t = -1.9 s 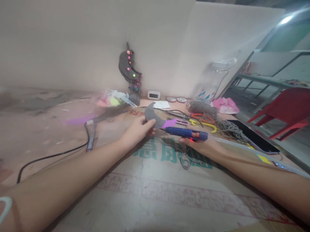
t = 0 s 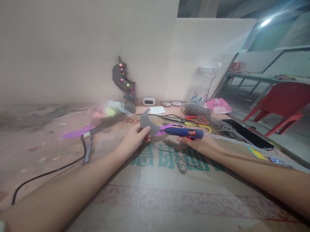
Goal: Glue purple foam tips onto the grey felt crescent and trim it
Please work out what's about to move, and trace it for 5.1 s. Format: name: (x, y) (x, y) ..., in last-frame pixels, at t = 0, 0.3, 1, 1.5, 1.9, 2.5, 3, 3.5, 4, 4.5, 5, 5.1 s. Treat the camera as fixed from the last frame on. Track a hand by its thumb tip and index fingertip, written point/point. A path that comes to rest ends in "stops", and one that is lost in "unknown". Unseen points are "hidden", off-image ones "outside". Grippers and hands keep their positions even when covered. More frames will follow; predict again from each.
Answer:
grey and purple crescent: (150, 126) (151, 126) (151, 126) (150, 125) (152, 126) (153, 127) (151, 124) (148, 122) (139, 119) (139, 118) (142, 120) (142, 120)
blue hot glue gun: (185, 132) (185, 131) (185, 131) (194, 113) (176, 101) (167, 104) stops
grey yarn strand: (182, 166) (182, 166) (182, 166) (182, 166) (182, 166) (182, 166) (182, 166) (181, 165) (210, 149) (190, 137) (183, 139) (183, 139)
left hand: (153, 127)/(150, 132) (152, 127)/(150, 133) (154, 128)/(151, 134) (151, 124)/(148, 130) (152, 125)/(149, 131) (152, 126)/(149, 132) (152, 124)/(149, 130) (150, 125)/(149, 127) (142, 120)/(144, 123) stops
right hand: (176, 135)/(177, 133) (177, 135)/(177, 133) (178, 134)/(179, 135) (188, 117)/(186, 130) (174, 107)/(176, 108) (165, 108)/(169, 109) (175, 117)/(170, 119) (156, 146)/(156, 148) (220, 146)/(210, 138) (197, 129)/(202, 136) (201, 158)/(180, 183) (192, 161)/(171, 161)

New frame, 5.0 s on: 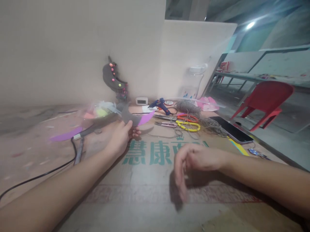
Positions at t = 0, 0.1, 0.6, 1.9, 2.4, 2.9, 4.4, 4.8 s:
grey and purple crescent: (134, 119) (133, 119) (139, 122) (135, 119) (135, 120) (136, 120) (144, 122) (144, 123)
grey yarn strand: (170, 136) (170, 136) (170, 136) (160, 138) (162, 138) (158, 141) (148, 148) (148, 138)
left hand: (134, 120)/(135, 122) (135, 120)/(135, 123) (139, 122)/(140, 123) (138, 122)/(140, 123) (139, 123)/(140, 123) (140, 122)/(140, 124) (144, 129)/(146, 128) (146, 134)/(146, 128)
right hand: (184, 152)/(167, 176) (177, 155)/(160, 157) (164, 140)/(159, 137) (167, 137)/(167, 137) (170, 134)/(171, 139) (168, 146)/(169, 158) (147, 147)/(144, 143) (151, 139)/(147, 147)

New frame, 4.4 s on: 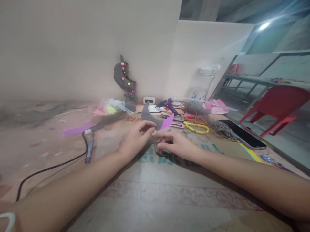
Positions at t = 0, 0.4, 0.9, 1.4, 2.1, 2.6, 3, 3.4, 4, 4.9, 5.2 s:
grey and purple crescent: (154, 121) (154, 122) (156, 126) (157, 126) (157, 128) (156, 128) (158, 129) (159, 131) (159, 130) stops
grey yarn strand: (158, 147) (160, 137) (171, 131) (172, 128) (173, 119) (170, 120) (166, 134) (165, 134) hidden hidden hidden
left hand: (154, 128)/(155, 128) (155, 134)/(155, 127) (159, 136)/(154, 132) (160, 136)/(155, 132) (159, 135)/(154, 133) (153, 131)/(153, 133) (154, 129)/(154, 122) (158, 131)/(158, 129) (160, 136)/(159, 128) (155, 136)/(159, 126) (156, 136)/(160, 129)
right hand: (157, 147)/(153, 142) (161, 138)/(156, 147) (171, 124)/(170, 128) (179, 124)/(172, 122) (186, 121)/(178, 117) (174, 122)/(169, 117) (166, 138)/(166, 140) (166, 134)/(168, 136) (169, 136)/(170, 139) (170, 132)/(169, 136) (169, 133)/(170, 137)

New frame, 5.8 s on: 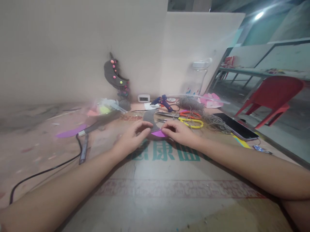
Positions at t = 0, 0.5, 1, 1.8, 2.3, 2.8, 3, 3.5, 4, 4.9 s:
left hand: (149, 129)/(152, 127) (150, 129)/(151, 129) (150, 129)/(151, 129) (152, 131)/(152, 129) (155, 134)/(155, 136) (155, 133)/(154, 137) (153, 130)/(151, 137) (147, 128)/(151, 128) (153, 131)/(151, 136) (153, 130)/(151, 137)
right hand: (163, 130)/(163, 134) (162, 129)/(162, 133) (166, 124)/(161, 123) (158, 135)/(159, 137) (159, 131)/(160, 133) (158, 134)/(162, 137) (159, 134)/(160, 137) (161, 128)/(165, 134) (161, 129)/(163, 134) (159, 130)/(161, 136)

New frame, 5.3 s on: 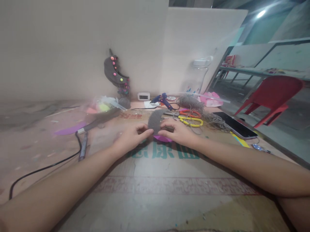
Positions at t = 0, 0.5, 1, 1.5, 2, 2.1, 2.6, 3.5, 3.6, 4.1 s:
right hand: (158, 131)/(160, 133) (164, 125)/(158, 125) (166, 124)/(162, 126) (167, 123)/(162, 124) (164, 122)/(159, 123) (161, 125)/(158, 126) (158, 132)/(161, 136) (158, 132)/(162, 138) (158, 132)/(162, 137) (159, 130)/(161, 130)

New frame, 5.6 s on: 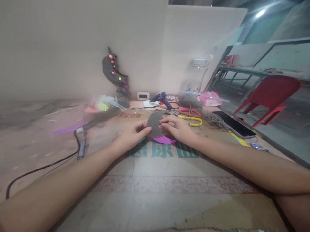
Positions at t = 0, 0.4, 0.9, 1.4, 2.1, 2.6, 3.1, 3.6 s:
grey and purple crescent: (154, 128) (153, 126) (153, 126) (152, 125) (151, 123) (151, 123) (151, 121) (151, 132)
left hand: (153, 128)/(149, 134) (152, 128)/(149, 134) (152, 128)/(149, 133) (151, 126)/(149, 132) (151, 126)/(148, 132) (150, 124)/(148, 130) (150, 125)/(150, 128) (153, 128)/(152, 123)
right hand: (163, 123)/(160, 126) (156, 134)/(160, 134) (158, 129)/(160, 134) (156, 131)/(158, 132) (157, 130)/(158, 132) (157, 130)/(158, 130) (157, 130)/(160, 134) (155, 138)/(158, 134)

